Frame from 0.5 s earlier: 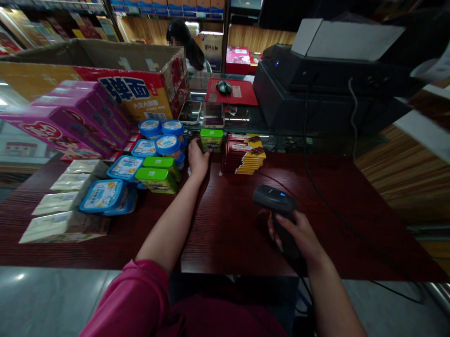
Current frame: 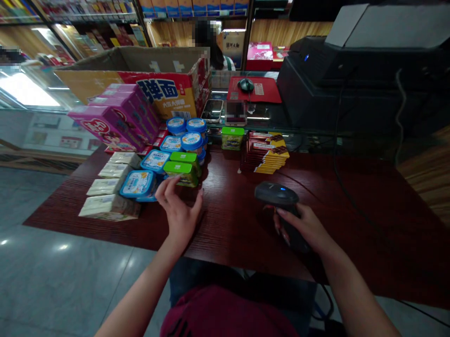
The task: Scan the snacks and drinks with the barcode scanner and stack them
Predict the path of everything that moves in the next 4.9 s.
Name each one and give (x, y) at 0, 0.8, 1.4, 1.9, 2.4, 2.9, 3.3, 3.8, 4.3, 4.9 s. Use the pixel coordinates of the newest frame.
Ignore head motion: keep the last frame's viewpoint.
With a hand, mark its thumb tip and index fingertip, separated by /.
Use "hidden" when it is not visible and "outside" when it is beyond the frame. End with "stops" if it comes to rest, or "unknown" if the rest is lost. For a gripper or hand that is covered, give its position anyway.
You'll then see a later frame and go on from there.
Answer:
green snack box: (181, 173) (191, 179) (221, 184) (226, 184) (232, 184) (233, 176) (232, 174) (229, 167) (230, 165) (229, 159)
left hand: (201, 193)/(181, 175) (191, 189)/(170, 174) (225, 208)/(216, 171) (226, 201)/(234, 171) (229, 193)/(238, 173) (227, 169)/(231, 170) (226, 167)/(228, 169) (229, 169)/(221, 163) (224, 173)/(211, 155) (231, 176)/(232, 172)
right hand: (274, 208)/(271, 211) (274, 209)/(267, 209) (274, 209)/(268, 210) (275, 211)/(269, 212) (278, 211)/(271, 212) (281, 215)/(272, 216) (278, 215)/(270, 217) (280, 214)/(271, 215) (279, 215)/(272, 218) (276, 217)/(270, 222)

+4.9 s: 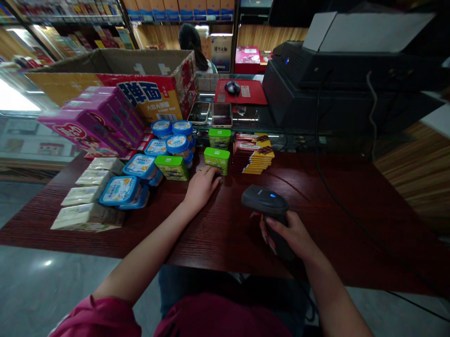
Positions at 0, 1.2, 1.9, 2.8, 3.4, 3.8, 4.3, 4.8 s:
green snack box: (217, 161) (218, 142) stops
green snack box: (172, 168) (179, 169) (197, 178) (216, 181) (217, 173) (217, 176) (210, 161) (217, 155)
left hand: (219, 178)/(220, 173) (182, 174)/(182, 159) (196, 178)/(199, 169) (210, 199)/(221, 167) (214, 179)/(213, 171) (214, 181)/(212, 174) (212, 168)/(204, 163) (212, 162)/(208, 157)

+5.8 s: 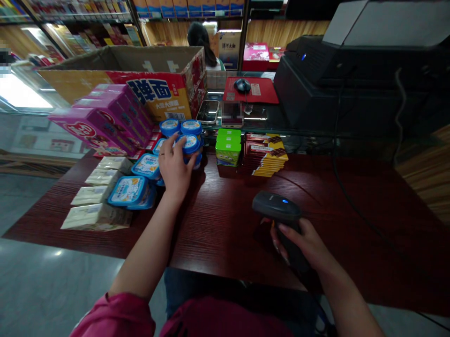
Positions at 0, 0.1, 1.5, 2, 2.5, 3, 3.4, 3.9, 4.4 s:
black barcode scanner: (281, 216) (281, 217) (282, 220) (272, 223) (283, 214) (286, 211) (281, 212) stops
round blue-lidded snack cup: (190, 145) (194, 147) (235, 186) (231, 185) (222, 179) (220, 171) (223, 169) stops
left hand: (195, 154)/(187, 139) (200, 157)/(191, 141) (235, 176)/(234, 178) (230, 174)/(232, 178) (226, 182)/(219, 165) (221, 180)/(214, 164) (225, 178)/(216, 161) (202, 169)/(193, 148) (200, 164)/(195, 154)
right hand: (274, 224)/(268, 227) (274, 224)/(268, 226) (269, 233)/(281, 244) (263, 238)/(265, 239) (270, 226)/(279, 238) (274, 220)/(277, 231) stops

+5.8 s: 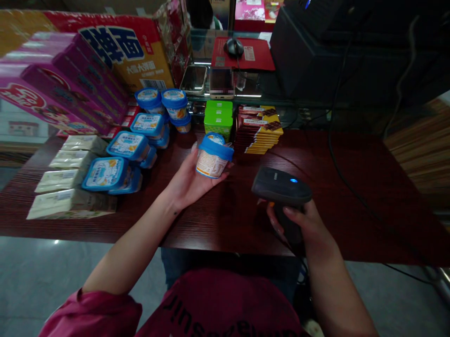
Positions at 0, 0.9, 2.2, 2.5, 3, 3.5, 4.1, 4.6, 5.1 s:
black barcode scanner: (284, 195) (273, 192) (283, 191) (281, 190) (280, 190) (275, 188) (272, 188) (256, 184) (246, 180)
round blue-lidded snack cup: (213, 158) (221, 161) (208, 133) (215, 133) stops
round blue-lidded snack cup: (174, 101) (174, 101) (174, 101) (174, 101) (174, 101) (177, 99) (179, 107) (191, 151) (190, 154)
left hand: (201, 139)/(223, 148) (214, 150)/(224, 153) (219, 143)/(198, 128) (223, 143)/(206, 126) (217, 147)/(199, 122) (196, 108)/(165, 80) (187, 119)/(176, 98) (186, 150)/(187, 147) (177, 146)/(195, 148)
right hand: (279, 207)/(269, 209) (258, 211)/(261, 209) (271, 200)/(270, 213) (269, 201)/(270, 212) (269, 200)/(269, 211) (266, 197)/(266, 209) (264, 198)/(265, 207) (246, 196)/(254, 205) (237, 191)/(242, 200)

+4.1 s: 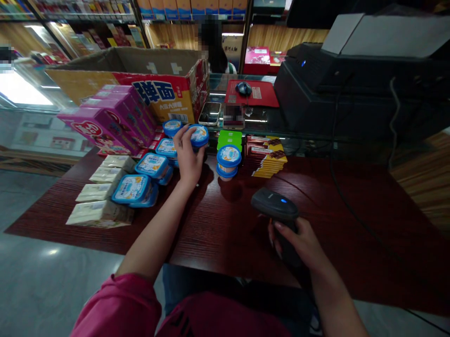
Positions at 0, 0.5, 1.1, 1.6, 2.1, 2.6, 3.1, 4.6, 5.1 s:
black barcode scanner: (278, 213) (263, 208) (253, 203) (254, 208) stops
round blue-lidded snack cup: (198, 137) (204, 173) (203, 177) (197, 177) (214, 188) (209, 183) (200, 169) (206, 154) (206, 154)
round blue-lidded snack cup: (197, 147) (197, 147) (197, 147) (197, 147) (197, 147) (197, 147) (197, 147) (194, 139) (194, 137)
left hand: (204, 147)/(197, 131) (202, 173)/(202, 169) (195, 169)/(209, 171) (189, 165)/(211, 172) (208, 177)/(225, 188) (208, 177)/(217, 179) (204, 180)/(195, 163) (198, 143)/(205, 137) (198, 139)/(204, 135)
right hand: (271, 222)/(271, 232) (253, 219)/(261, 228) (245, 213)/(250, 222) (245, 220)/(250, 230) (245, 227)/(250, 230) (246, 229)/(248, 230) (246, 228)/(255, 235) (244, 224)/(253, 231) (243, 225)/(253, 232)

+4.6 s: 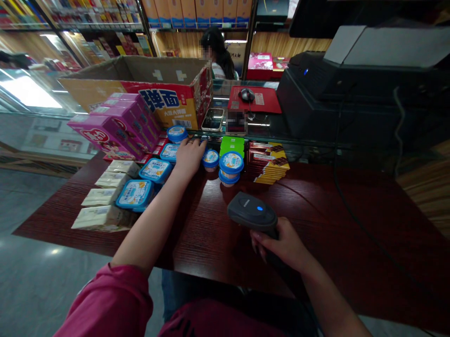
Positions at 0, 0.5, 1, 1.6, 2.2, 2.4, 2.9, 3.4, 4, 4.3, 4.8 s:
black barcode scanner: (256, 217) (256, 217) (258, 218) (268, 217) (260, 219) (261, 220) (263, 219) (262, 219) (259, 220) stops
round blue-lidded snack cup: (198, 143) (197, 141) (204, 161) (207, 182) (210, 190) (214, 188) (214, 189) (200, 177) (207, 169) (209, 163) (209, 162)
left hand: (201, 147)/(208, 142) (201, 143)/(207, 140) (211, 171)/(191, 139) (196, 174)/(211, 171) (200, 175)/(216, 178) (207, 179)/(217, 181) (208, 179)/(218, 181) (207, 186)/(196, 166) (212, 177)/(203, 158) (213, 172)/(205, 153) (193, 145)/(179, 124)
right hand: (246, 232)/(255, 238) (245, 232)/(255, 239) (248, 233)/(256, 240) (258, 235)/(259, 244) (249, 239)/(251, 240) (249, 240)/(253, 242) (249, 238)/(253, 242) stops

